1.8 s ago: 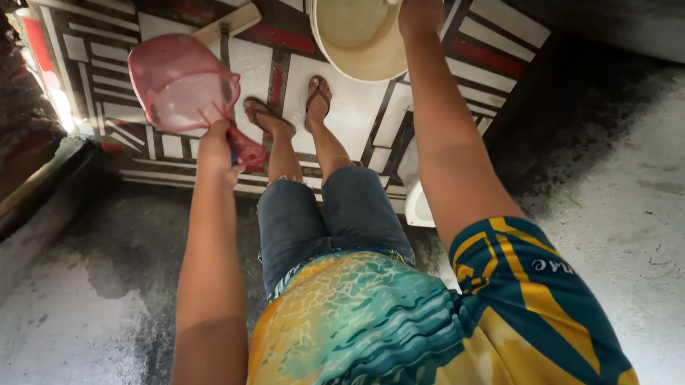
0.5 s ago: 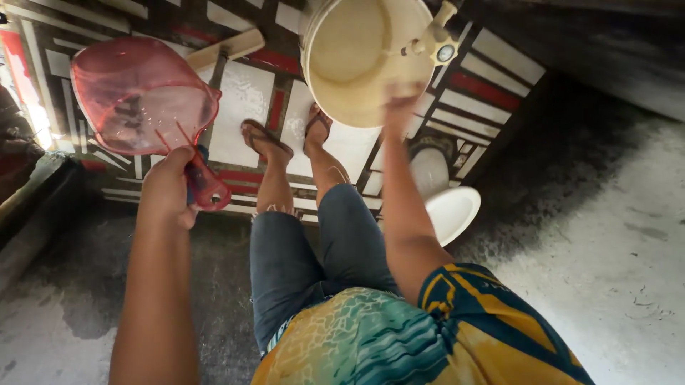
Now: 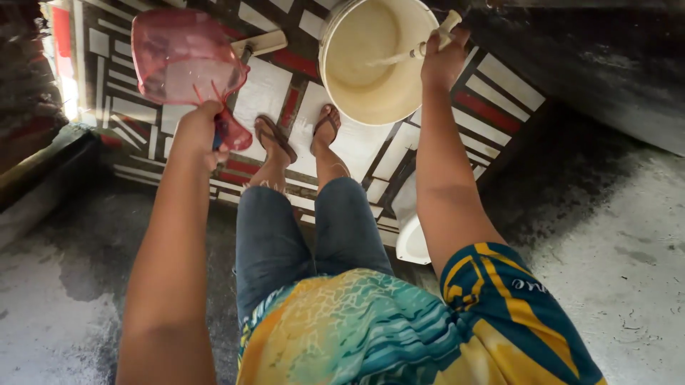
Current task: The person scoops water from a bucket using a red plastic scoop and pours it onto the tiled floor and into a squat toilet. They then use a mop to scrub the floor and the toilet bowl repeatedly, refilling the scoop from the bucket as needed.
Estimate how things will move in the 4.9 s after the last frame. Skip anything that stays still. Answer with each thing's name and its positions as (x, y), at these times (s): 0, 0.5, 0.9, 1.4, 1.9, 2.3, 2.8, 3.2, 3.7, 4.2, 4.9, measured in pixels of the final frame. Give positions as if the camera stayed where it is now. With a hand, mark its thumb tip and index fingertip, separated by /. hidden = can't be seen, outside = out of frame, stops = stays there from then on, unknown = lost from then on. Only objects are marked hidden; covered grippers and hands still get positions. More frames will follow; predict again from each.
red plastic scoop: (190, 64) (203, 80) (206, 104) (264, 202) (337, 288) (382, 258) (364, 110) (376, 62) (369, 70) (392, 90) (342, 183)
long-handled scrub brush: (248, 51) (257, 82) (255, 112) (232, 233) (336, 289) (341, 254) (356, 186) (381, 174) (400, 178) (402, 188) (253, 192)
left hand: (218, 104)/(223, 113) (232, 107)/(237, 120) (226, 129)/(228, 147) (258, 226)/(250, 232) (304, 303)/(297, 304) (329, 262)/(326, 260) (341, 115)/(342, 106) (354, 77)/(352, 61) (360, 69)/(354, 66) (360, 80)/(347, 79) (317, 166)/(310, 162)
right hand: (432, 35)/(458, 28) (363, 173)/(390, 156) (276, 199)/(290, 190) (258, 246)/(249, 235) (320, 273)/(301, 263) (326, 253)/(321, 252) (317, 210)/(315, 203) (331, 200)/(341, 197) (371, 208)/(380, 206) (368, 213)/(373, 208) (155, 211)/(177, 210)

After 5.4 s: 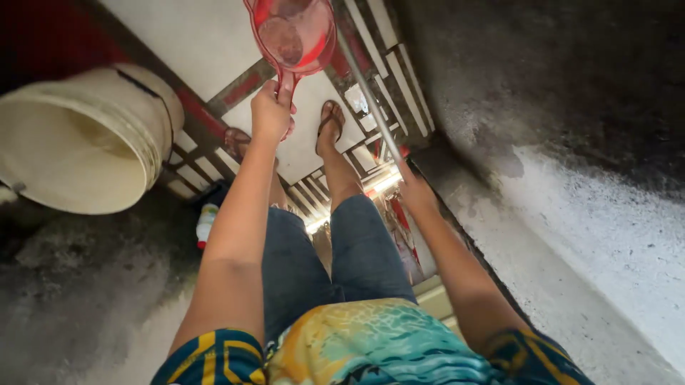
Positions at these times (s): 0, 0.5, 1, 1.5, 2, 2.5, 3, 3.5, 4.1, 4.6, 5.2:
red plastic scoop: (293, 32) (342, 20) outside outside outside outside outside outside outside outside outside
long-handled scrub brush: (364, 88) (389, 71) (372, 32) outside outside outside outside outside outside outside outside
left hand: (287, 75)/(289, 91) (333, 57)/(330, 68) (308, 45)/(312, 56) outside outside outside outside outside outside outside (43, 30)/(49, 37)
right hand: (395, 179)/(399, 151) (411, 159)/(414, 134) (404, 135)/(405, 104) (378, 91)/(378, 53) (332, 2)/outside outside outside outside outside outside outside

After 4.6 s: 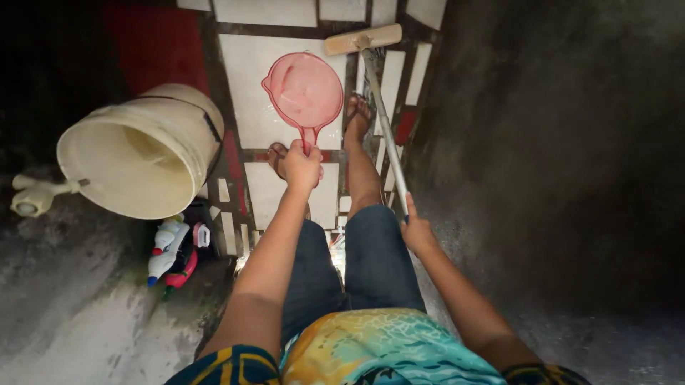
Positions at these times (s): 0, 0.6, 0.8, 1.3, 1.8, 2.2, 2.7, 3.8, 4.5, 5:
red plastic scoop: (304, 92) (209, 102) (180, 98) (105, 133) (131, 167) (162, 148) (172, 134) (43, 106) outside outside
long-handled scrub brush: (382, 115) (300, 92) (298, 143) (253, 153) (178, 147) (194, 122) (208, 119) (197, 80) outside outside
left hand: (317, 148)/(314, 152) (229, 143)/(226, 144) (210, 134)/(204, 127) (159, 167)/(145, 163) (169, 189)/(170, 188) (179, 150)/(183, 150) (178, 141)/(189, 146) (100, 146)/(102, 150) (59, 17)/(67, 22) outside
right hand: (403, 217)/(413, 186) (355, 184)/(346, 154) (349, 215)/(340, 188) (308, 211)/(292, 190) (242, 201)/(219, 175) (243, 181)/(229, 146) (249, 176)/(237, 142) (275, 156)/(263, 119) (262, 67)/(243, 24) (273, 37)/outside

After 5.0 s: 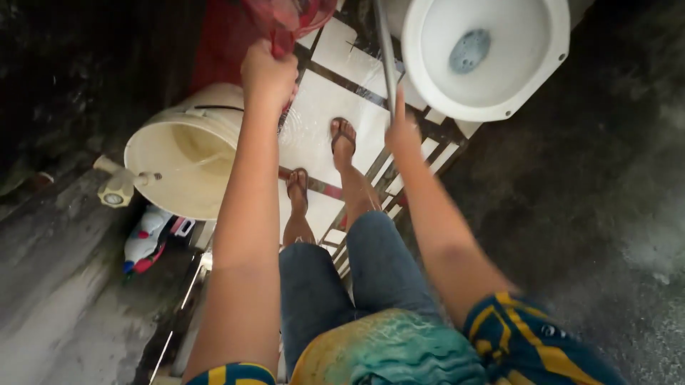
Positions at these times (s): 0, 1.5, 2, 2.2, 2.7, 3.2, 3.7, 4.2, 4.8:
red plastic scoop: (289, 15) (232, 43) (202, 170) (200, 180) (215, 153) (209, 143) (200, 173) (191, 175) (188, 169)
long-handled scrub brush: (386, 53) (360, 70) (320, 113) (307, 146) (285, 144) (306, 152) (292, 133) (297, 130) (311, 149)
left hand: (292, 64)/(285, 64) (258, 103)/(257, 108) (226, 208)/(232, 215) (221, 218)/(228, 225) (230, 159)/(231, 158) (225, 171)/(234, 176) (222, 216)/(232, 218) (215, 212)/(224, 218) (205, 197)/(215, 200)
right hand: (392, 132)/(402, 98) (385, 175)/(395, 141) (339, 201)/(355, 173) (317, 217)/(332, 196) (310, 224)/(311, 189) (332, 239)/(337, 206) (345, 196)/(333, 170) (353, 193)/(334, 164) (380, 222)/(362, 189)

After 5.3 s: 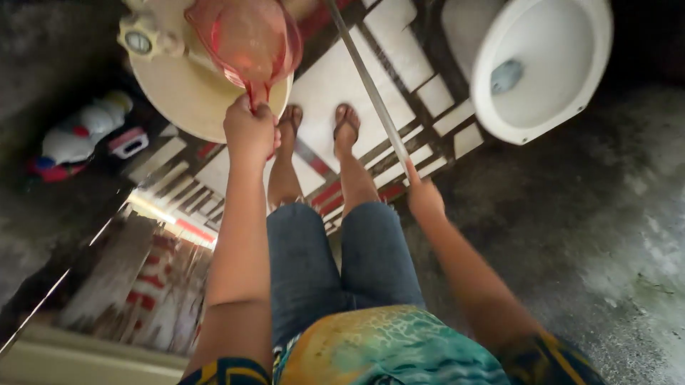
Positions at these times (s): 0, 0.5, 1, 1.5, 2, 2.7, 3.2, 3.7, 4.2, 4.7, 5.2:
red plastic scoop: (249, 41) (302, 34) (261, 48) (235, 64) (253, 52) (235, 51) (264, 124) (373, 197) (515, 241) (584, 201) (615, 161)
long-handled scrub brush: (368, 83) (377, 95) (369, 67) (346, 72) (323, 55) (307, 37) (339, 107) (418, 244) (499, 241) (499, 198) (543, 155)
left hand: (261, 91)/(268, 96) (306, 44)/(311, 40) (272, 106)/(276, 113) (248, 87)/(253, 95) (256, 54)/(257, 54) (233, 106)/(241, 123) (234, 176)/(236, 189) (308, 220)/(297, 221) (460, 256)/(450, 252) (539, 225)/(529, 222) (580, 183)/(567, 180)
right hand: (413, 186)/(409, 152) (399, 189)/(403, 153) (372, 148)/(381, 111) (370, 136)/(372, 105) (341, 113)/(354, 82) (329, 85)/(334, 72) (351, 166)/(356, 160) (401, 267)/(400, 266) (458, 270)/(462, 261) (450, 246)/(456, 236) (490, 196)/(502, 188)

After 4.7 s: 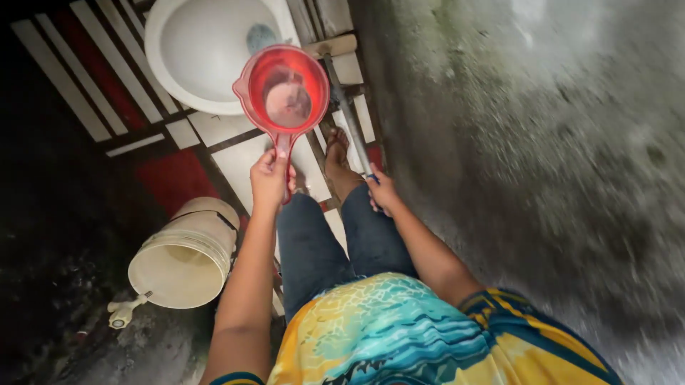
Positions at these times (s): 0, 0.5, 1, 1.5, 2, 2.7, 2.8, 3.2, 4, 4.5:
red plastic scoop: (284, 92) (260, 40) outside outside outside outside outside outside outside (44, 41)
long-handled scrub brush: (346, 107) (325, 38) (322, 25) (327, 52) (329, 63) outside outside outside outside outside
left hand: (283, 153)/(288, 154) (259, 99)/(263, 102) (247, 42)/(252, 49) outside outside outside/(127, 7) outside/(114, 10) (80, 19)/(87, 27) (109, 3)/outside (75, 59)/(71, 64)
right hand: (369, 179)/(373, 162) (347, 111)/(350, 90) (341, 98)/(347, 76) (347, 133)/(355, 109) (348, 129)/(354, 103) (333, 12)/outside outside outside outside outside

